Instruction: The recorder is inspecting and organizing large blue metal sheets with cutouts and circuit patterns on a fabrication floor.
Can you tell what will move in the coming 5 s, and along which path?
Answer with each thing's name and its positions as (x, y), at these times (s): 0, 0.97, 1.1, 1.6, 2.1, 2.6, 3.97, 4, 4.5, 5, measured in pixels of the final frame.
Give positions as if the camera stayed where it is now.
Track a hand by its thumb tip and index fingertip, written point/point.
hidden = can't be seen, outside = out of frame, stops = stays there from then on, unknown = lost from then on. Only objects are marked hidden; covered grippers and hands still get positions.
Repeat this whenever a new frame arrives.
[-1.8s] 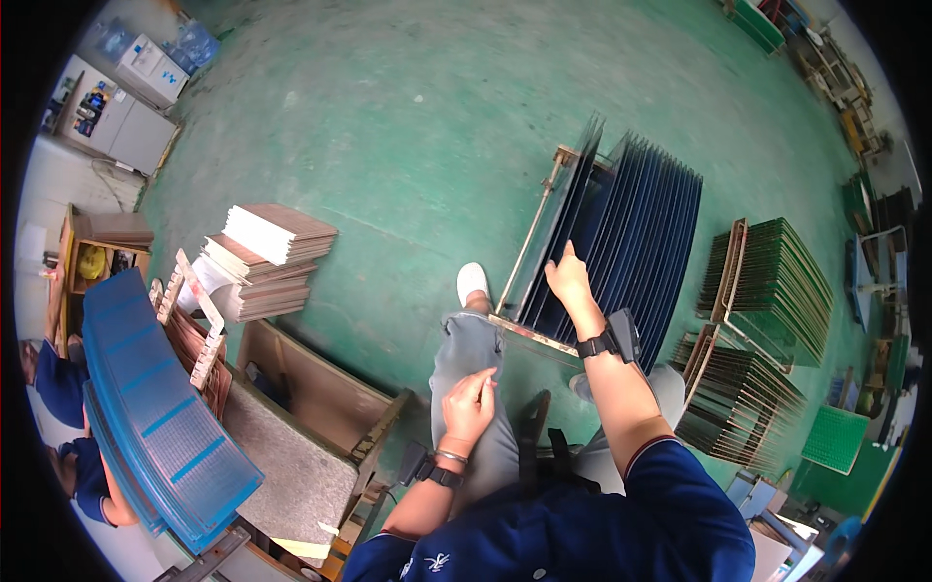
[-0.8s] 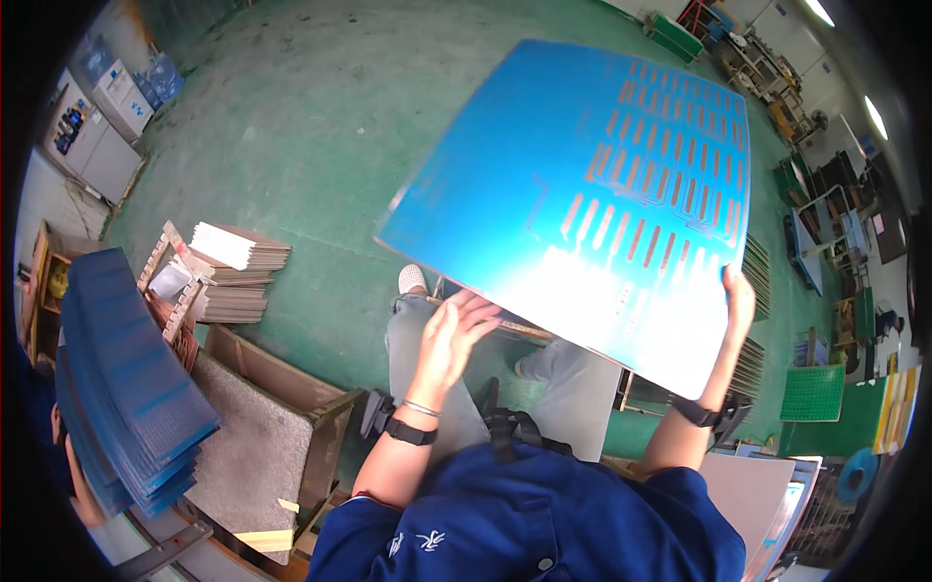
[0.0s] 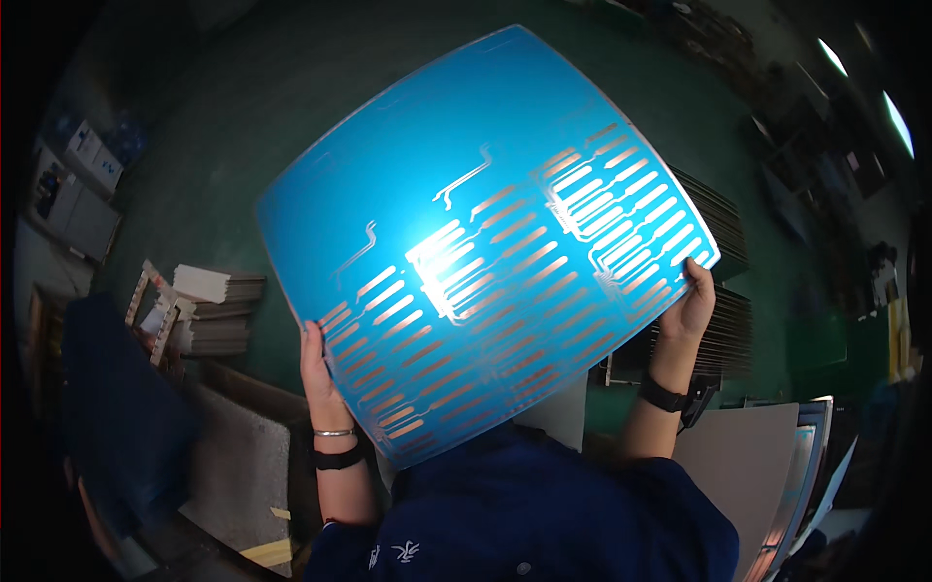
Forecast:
blue metal sheet with copper circuit pattern: (473, 240) (454, 252) (464, 256) (509, 295) (518, 275) (513, 272) (459, 203) (456, 199) (462, 202) (470, 224)
left hand: (311, 322)/(330, 304) (298, 342)/(298, 315) (309, 335)/(308, 308) (355, 320)/(355, 308) (362, 276)/(344, 242) (347, 284)/(375, 272) (286, 318)/(291, 291) (286, 318)/(290, 289) (309, 318)/(303, 278) (331, 321)/(331, 281)
right hand: (692, 261)/(682, 239) (651, 234)/(638, 226) (655, 236)/(645, 227) (696, 219)/(689, 203) (682, 206)/(669, 188) (672, 228)/(653, 209) (659, 269)/(646, 249) (658, 268)/(645, 249) (652, 271)/(633, 254) (638, 280)/(623, 267)

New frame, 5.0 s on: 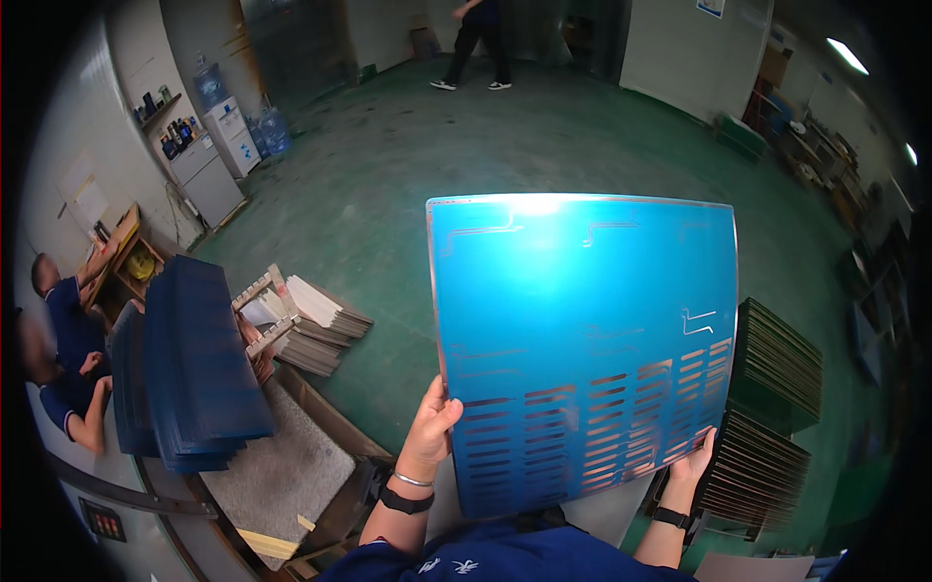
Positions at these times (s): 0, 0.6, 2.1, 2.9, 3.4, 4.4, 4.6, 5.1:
blue metal sheet with copper circuit pattern: (590, 349) (594, 348) (632, 298) (580, 316) (568, 317) hidden hidden hidden
blue metal sheet with copper circuit pattern: hidden hidden hidden (538, 306) (538, 306) (529, 317) (555, 295) (595, 306)
left hand: (456, 400)/(462, 365) (464, 404)/(471, 371) (481, 402)/(484, 397) (470, 409)/(473, 404) (470, 411)/(472, 405) (483, 409)/(482, 405) (482, 409)/(482, 405) (514, 378)/(539, 367)
right hand: (715, 426)/(705, 411) (714, 428)/(703, 414) (687, 299)/(696, 287) (593, 305)/(602, 282) (576, 312)/(585, 291) (545, 325)/(549, 339) (590, 294)/(598, 311) (712, 383)/(694, 374)

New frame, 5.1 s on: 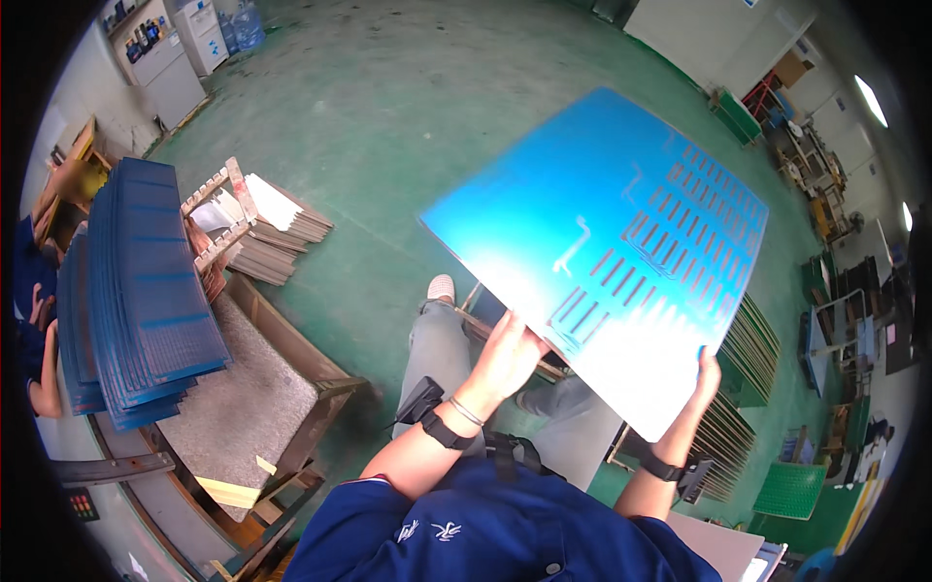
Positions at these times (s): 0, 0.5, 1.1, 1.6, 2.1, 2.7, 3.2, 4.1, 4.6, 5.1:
blue metal sheet with copper circuit pattern: (626, 240) (592, 282) (596, 311) (603, 296) (632, 321) (604, 306) (609, 314) (619, 359) (623, 356) (647, 359)
left hand: (513, 305)/(539, 295) (466, 311)/(480, 288) (454, 288)/(479, 286) (450, 297)/(459, 272) (417, 310)/(425, 284) (389, 327)/(392, 296) (403, 341)/(408, 311) (479, 304)/(493, 290) (470, 295)/(461, 263) (435, 304)/(458, 291)
right hand: (708, 344)/(689, 330) (735, 361)/(730, 343) (750, 393)/(738, 368) (749, 398)/(743, 369) (749, 411)/(736, 379) (725, 375)/(706, 382) (723, 356)/(710, 357) (748, 356)/(749, 332) (745, 365)/(743, 338) (727, 373)/(718, 344)

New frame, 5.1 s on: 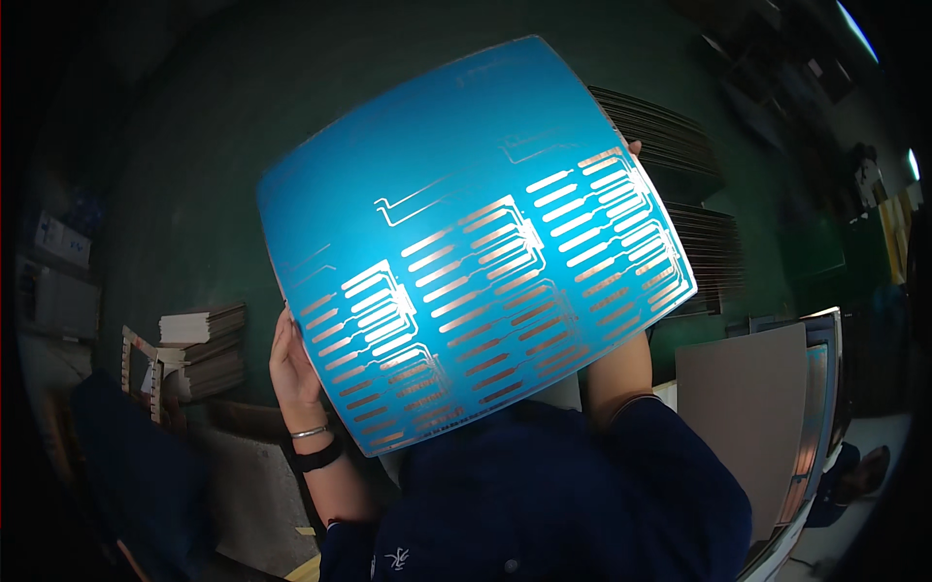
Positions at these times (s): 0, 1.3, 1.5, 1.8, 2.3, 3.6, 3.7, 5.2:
blue metal sheet with copper circuit pattern: (466, 240) (383, 208) (384, 210) (398, 226) (460, 139) (387, 182) (391, 181) hidden
blue metal sheet with copper circuit pattern: hidden hidden hidden hidden hidden (344, 207) (344, 207) (349, 143)
left hand: (288, 322)/(300, 297) (253, 349)/(252, 332) (253, 351)/(252, 335) (281, 343)/(283, 323) (359, 276)/(370, 252) (348, 339)/(351, 334) (349, 340)/(352, 334) (350, 315)/(354, 300)
right hand: (626, 182)/(597, 161) (619, 245)/(601, 234) (618, 248)/(599, 237) (630, 224)/(604, 221) (607, 222)/(600, 194) (398, 148)/(398, 140) (400, 146)/(400, 139) (482, 113)/(472, 122)

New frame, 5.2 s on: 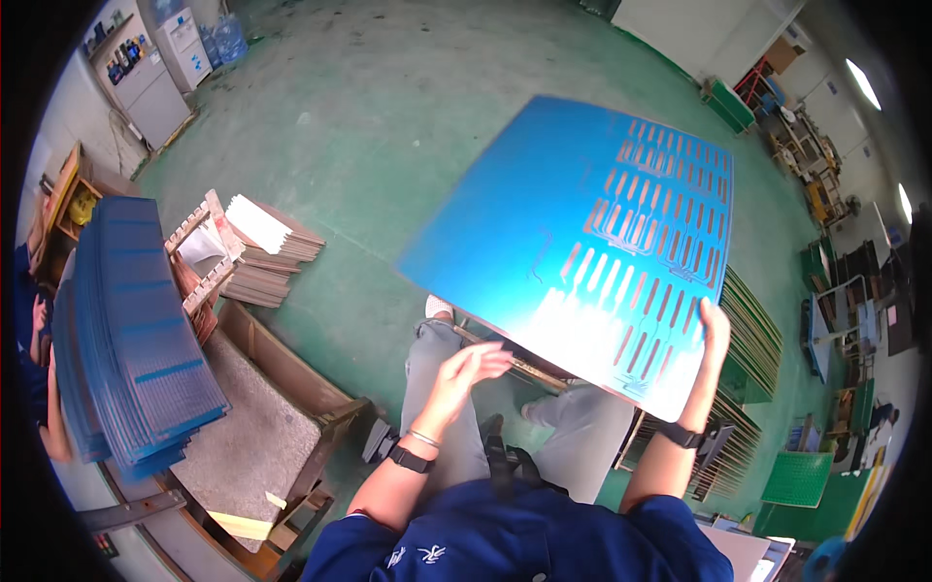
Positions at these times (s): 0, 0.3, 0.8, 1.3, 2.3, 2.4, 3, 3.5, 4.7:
blue metal sheet with copper circuit pattern: (604, 240) (584, 258) (610, 322) (605, 337) (615, 359) (621, 360) (639, 454) (638, 373) (630, 309)
left hand: (477, 361)/(487, 349) (513, 362)/(485, 303) (459, 343)/(466, 307) (466, 342)/(472, 309) (421, 375)/(428, 339) (416, 359)/(429, 338) (465, 364)/(477, 351) (474, 326)/(454, 271) (387, 345)/(396, 314)
right hand: (703, 294)/(686, 289) (655, 370)/(642, 347) (754, 387)/(754, 366) (750, 407)/(752, 387) (734, 380)/(728, 374) (739, 384)/(732, 375) (781, 390)/(785, 376) (752, 367)/(752, 350) (737, 405)/(731, 380)

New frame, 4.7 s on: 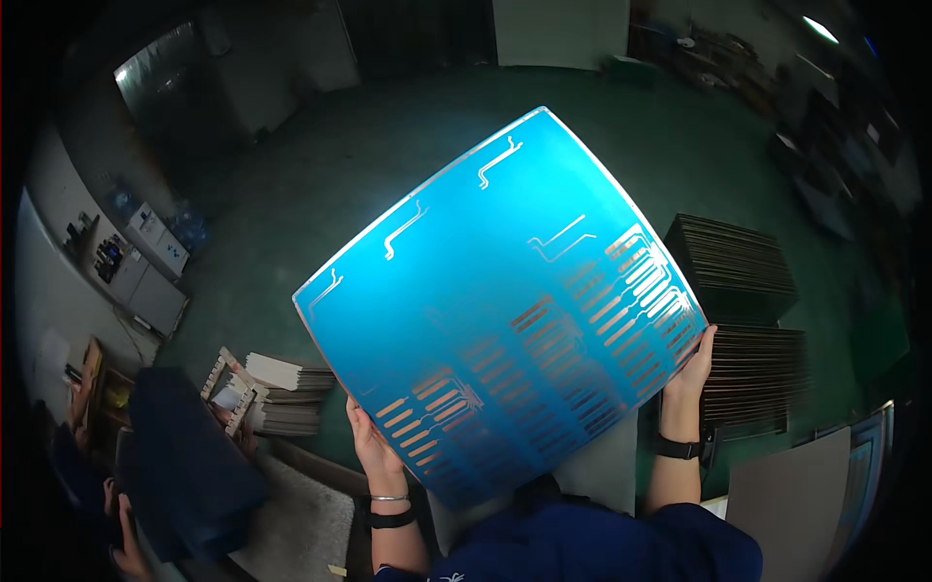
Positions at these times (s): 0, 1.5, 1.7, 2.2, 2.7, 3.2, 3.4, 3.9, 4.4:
blue metal sheet with copper circuit pattern: (502, 306) (542, 319) (541, 321) (527, 286) (490, 285) (480, 303) (489, 303) (488, 298) (494, 306)
left hand: (357, 407)/(358, 386) (403, 397)/(406, 371) (407, 381)/(413, 360) (456, 376)/(464, 367) (438, 414)/(443, 412) (434, 418)/(439, 415) stops
right hand: (712, 325)/(691, 308) (716, 346)/(691, 330) (722, 333)/(698, 319) (625, 286)/(618, 277) (510, 273)/(513, 265) (494, 286)/(494, 267) (503, 279)/(503, 260) (502, 275)/(501, 254) (497, 289)/(500, 268)

